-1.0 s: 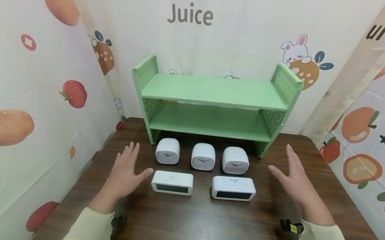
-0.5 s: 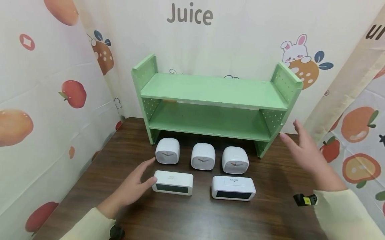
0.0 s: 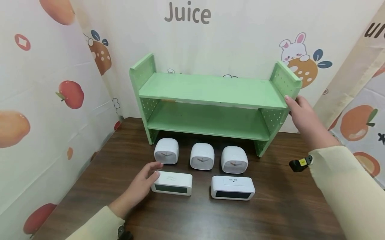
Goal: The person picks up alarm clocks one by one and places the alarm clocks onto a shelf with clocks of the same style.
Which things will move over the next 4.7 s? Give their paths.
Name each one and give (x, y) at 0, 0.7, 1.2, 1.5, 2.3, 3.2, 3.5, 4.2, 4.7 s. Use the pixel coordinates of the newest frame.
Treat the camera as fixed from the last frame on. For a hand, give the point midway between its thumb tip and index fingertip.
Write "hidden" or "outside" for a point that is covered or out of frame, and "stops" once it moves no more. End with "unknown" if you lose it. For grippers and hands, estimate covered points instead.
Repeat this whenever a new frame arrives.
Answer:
cream-white rectangular digital clock: (171, 183) (172, 184) (172, 183) (172, 183) (173, 177) (186, 133) (193, 118) (210, 84) (232, 76)
left hand: (159, 168) (164, 172) (163, 173) (163, 173) (164, 166) (175, 121) (181, 106) (198, 71) (221, 64)

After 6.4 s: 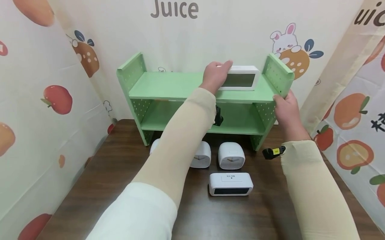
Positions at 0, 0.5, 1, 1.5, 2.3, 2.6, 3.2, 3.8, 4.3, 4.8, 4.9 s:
left hand: (230, 62) (228, 62) (203, 56) (175, 57) (122, 66) (129, 70) (127, 72) stops
right hand: (277, 87) (277, 87) (278, 88) (287, 97) (257, 137) (249, 148) (247, 164) (237, 176) (235, 181) stops

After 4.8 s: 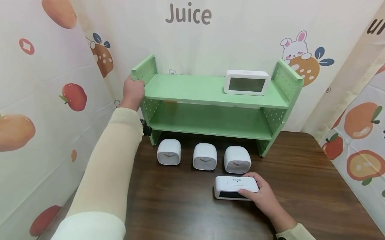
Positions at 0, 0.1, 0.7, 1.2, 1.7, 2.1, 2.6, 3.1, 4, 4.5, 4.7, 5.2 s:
white rectangular digital clock: (236, 188) (236, 188) (235, 187) (230, 179) (222, 158) (214, 137) (205, 108) (194, 95) (187, 79) (181, 80) stops
right hand: (242, 186) (242, 186) (241, 183) (236, 174) (228, 152) (219, 130) (211, 100) (199, 85) (190, 69) (185, 70) stops

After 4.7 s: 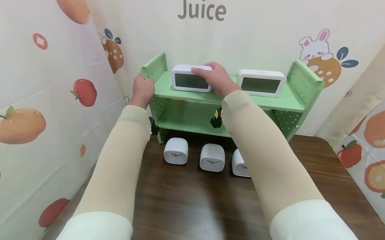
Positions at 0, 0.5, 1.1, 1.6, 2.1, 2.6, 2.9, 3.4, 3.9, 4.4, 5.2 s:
right hand: (195, 68) (196, 67) (201, 67) (211, 70) (230, 85) (258, 109) (257, 126) (260, 147) (250, 153) (250, 159) (248, 158)

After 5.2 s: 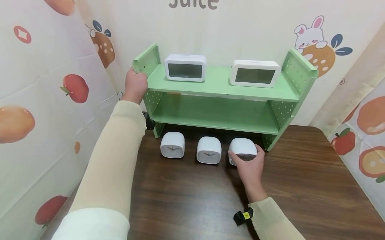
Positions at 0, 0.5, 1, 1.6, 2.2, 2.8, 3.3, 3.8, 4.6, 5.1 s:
white rounded analog clock: (242, 151) (245, 148) (244, 136) (227, 121) (222, 108) (215, 110) (213, 110) stops
right hand: (244, 148) (248, 144) (247, 133) (229, 116) (222, 100) (215, 103) (214, 102) (213, 101) (226, 122) (215, 142)

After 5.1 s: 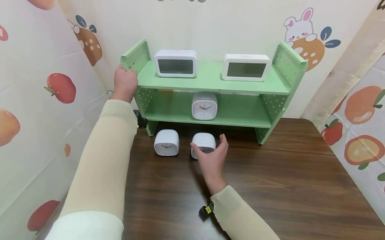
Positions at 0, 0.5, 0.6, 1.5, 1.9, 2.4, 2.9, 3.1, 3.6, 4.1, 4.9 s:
white rounded analog clock: (203, 146) (203, 146) (203, 146) (205, 145) (218, 141) (238, 128) (248, 114) (248, 110) (244, 109) stops
right hand: (209, 138) (204, 142) (204, 142) (205, 142) (217, 138) (239, 124) (249, 106) (250, 102) (245, 101) (246, 101) (303, 75)

